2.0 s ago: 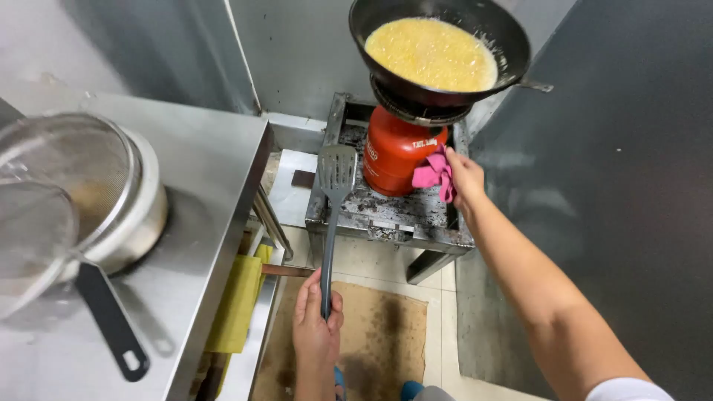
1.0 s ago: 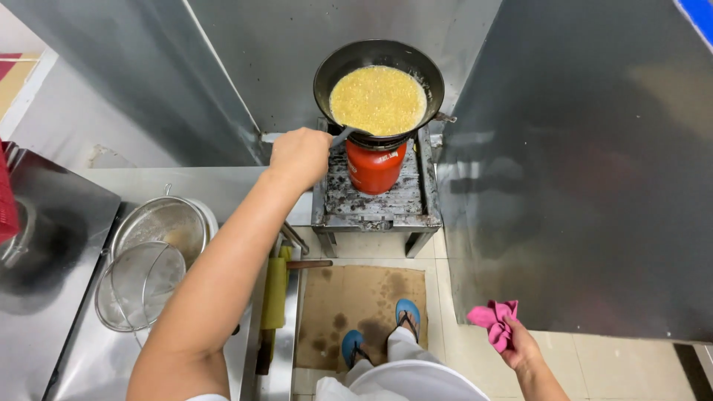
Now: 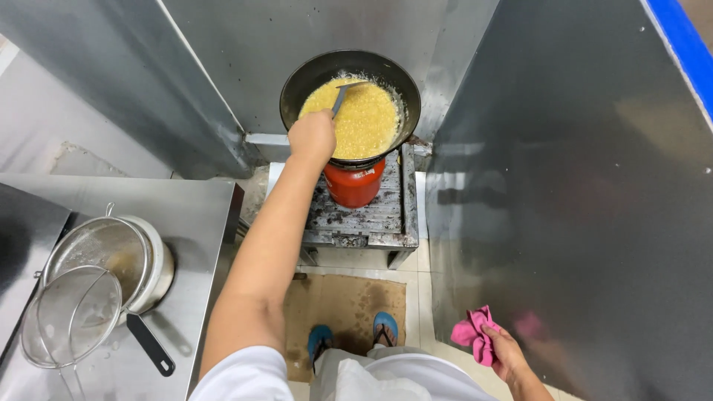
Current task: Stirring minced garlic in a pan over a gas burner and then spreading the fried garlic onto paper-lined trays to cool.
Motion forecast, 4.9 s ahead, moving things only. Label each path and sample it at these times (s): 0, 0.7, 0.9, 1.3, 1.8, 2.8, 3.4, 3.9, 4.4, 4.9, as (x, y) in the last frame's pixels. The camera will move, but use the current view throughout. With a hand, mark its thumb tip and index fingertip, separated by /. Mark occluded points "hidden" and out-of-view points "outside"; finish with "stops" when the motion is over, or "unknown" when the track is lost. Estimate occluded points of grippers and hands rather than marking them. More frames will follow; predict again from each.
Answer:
gray slotted spatula: (339, 101) (311, 141) (300, 140) (314, 147) (335, 104) (326, 146) (324, 139) (345, 96) (326, 123) (305, 139)
pink cloth: (475, 334) (447, 344) (441, 342) (443, 349) (454, 370) (445, 362) (453, 369) (464, 383) (462, 376) (454, 370)
left hand: (324, 126)/(330, 129) (285, 174)/(295, 170) (264, 159)/(277, 164) (271, 165)/(291, 168) (306, 132)/(320, 130) (285, 164)/(304, 169) (285, 159)/(298, 162) (327, 121)/(334, 122) (296, 156)/(309, 153) (262, 160)/(283, 162)
right hand: (482, 324)/(481, 320) (455, 335)/(457, 332) (449, 333)/(452, 330) (451, 342)/(453, 338) (465, 360)/(464, 359) (454, 353)/(455, 351) (461, 360)/(461, 359) (473, 370)/(472, 371) (471, 367)/(469, 366) (462, 360)/(462, 358)

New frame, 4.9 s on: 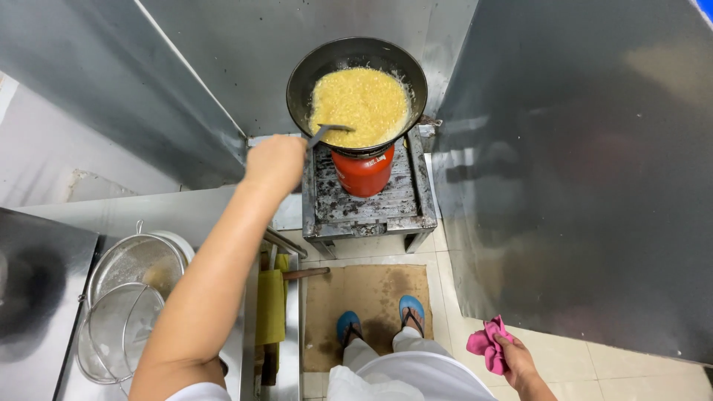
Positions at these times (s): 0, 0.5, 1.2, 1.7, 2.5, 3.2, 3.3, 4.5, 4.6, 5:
gray slotted spatula: (319, 135) (335, 132) (348, 102) (339, 137) (323, 116) (338, 144) (338, 144) (365, 124) stops
pink cloth: (489, 343) (492, 348) (499, 356) (487, 341) (488, 346) (492, 351) (493, 351) (500, 348) (498, 346) (497, 352)
left hand: (280, 161)/(300, 161) (297, 159)/(319, 155) (330, 136)/(338, 129) (299, 171)/(320, 163) (300, 146)/(303, 141) (301, 156)/(311, 156) (305, 153)/(314, 153) (339, 146)/(346, 141) (341, 149)/(348, 144) (341, 153)/(349, 147)
right hand: (496, 332)/(495, 331) (500, 338)/(499, 337) (506, 343)/(506, 344) (493, 331)/(494, 330) (493, 334)/(495, 335) (499, 341)/(499, 340) (500, 341)/(501, 340) (504, 335)/(505, 335) (503, 332)/(503, 333) (502, 339)/(503, 340)

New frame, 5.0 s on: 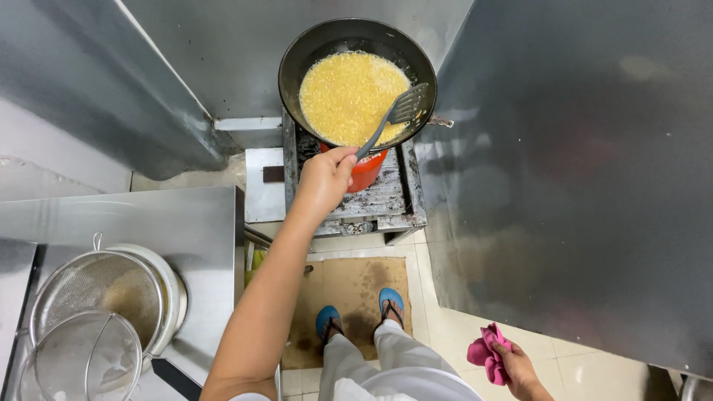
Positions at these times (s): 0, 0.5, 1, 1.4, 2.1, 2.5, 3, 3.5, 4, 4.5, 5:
gray slotted spatula: (380, 129) (372, 113) (370, 138) (349, 143) (301, 99) (323, 83) (346, 103) (317, 131) (322, 139) (335, 132) (325, 119)
pink cloth: (488, 352) (482, 348) (483, 351) (482, 350) (487, 364) (489, 372) (489, 371) (480, 360) stops
left hand: (351, 158)/(357, 149) (356, 141)/(358, 133) (344, 161)/(350, 158) (321, 150)/(329, 159) (257, 127)/(275, 129) (296, 118)/(308, 115) (317, 141)/(335, 133) (280, 154)/(296, 162) (295, 159)/(303, 160) (321, 164)/(321, 152) (314, 171)/(311, 154)
right hand: (494, 339)/(493, 340) (487, 336)/(487, 336) (486, 339)/(486, 339) (486, 337)/(484, 335) (492, 353)/(493, 351) (493, 363)/(494, 365) (493, 361)/(492, 361) (485, 350)/(486, 348) (484, 347)/(485, 346) stops

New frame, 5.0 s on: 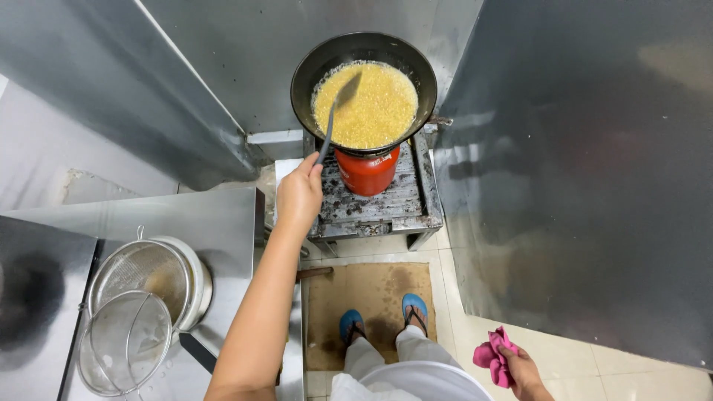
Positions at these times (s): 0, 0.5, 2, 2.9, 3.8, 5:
gray slotted spatula: (331, 123) (324, 98) (194, 300) (185, 293) hidden hidden
pink cloth: (494, 355) (493, 354) (412, 293) (307, 376) outside outside
left hand: (317, 167)/(316, 153) (320, 174)/(314, 153) (202, 365)/(205, 341) outside outside outside
right hand: (498, 342)/(499, 343) (497, 343)/(499, 341) (404, 287)/(407, 281) (294, 378)/(293, 366) outside outside

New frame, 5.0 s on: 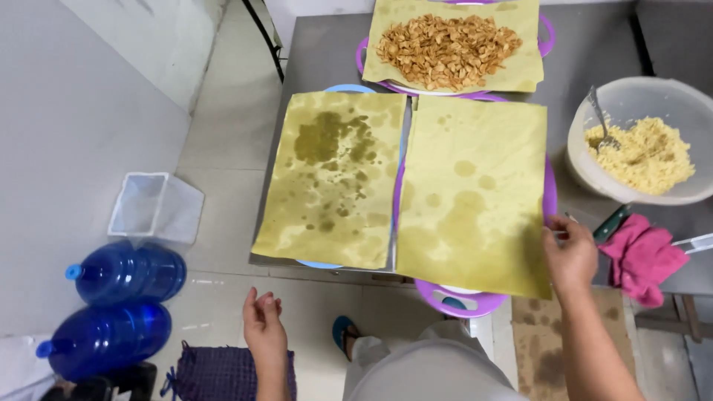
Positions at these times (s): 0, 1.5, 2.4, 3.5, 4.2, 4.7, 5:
pile of fried garlic slices: (448, 50) (448, 50) (448, 50) (448, 50) (383, 73) stops
left hand: (266, 302)/(253, 291) (279, 209)/(280, 207) (342, 89)/(351, 72) (303, 40)/(309, 36) (340, 16)/(352, 30) (312, 24)/(331, 13) (334, 24)/(347, 20)
right hand: (548, 232)/(551, 220) (320, 238)/(329, 232) (331, 239)/(341, 244) (297, 209)/(315, 215) (325, 134)/(343, 147) (356, 86)/(368, 81) (361, 62)/(366, 59)

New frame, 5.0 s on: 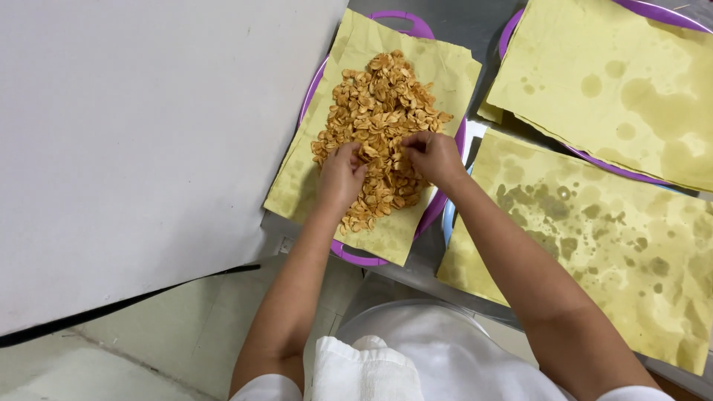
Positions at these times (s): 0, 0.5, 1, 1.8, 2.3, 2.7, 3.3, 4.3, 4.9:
pile of fried garlic slices: (379, 139) (379, 135) (380, 134) (380, 137) (385, 145) (388, 155) (377, 150) (386, 147) (379, 141)
left hand: (364, 168)/(356, 149) (365, 216)/(342, 175) (375, 145)/(366, 123) (352, 147)/(351, 116) (338, 95)/(345, 71) (367, 82)/(384, 64) (346, 135)/(374, 115) (360, 133)/(364, 104) (354, 182)/(353, 160)
right hand: (409, 153)/(404, 146) (407, 205)/(414, 144) (398, 145)/(391, 124) (404, 138)/(390, 111) (429, 91)/(415, 69) (407, 109)/(395, 68) (393, 141)/(383, 124) (410, 118)/(406, 94) (427, 175)/(409, 143)

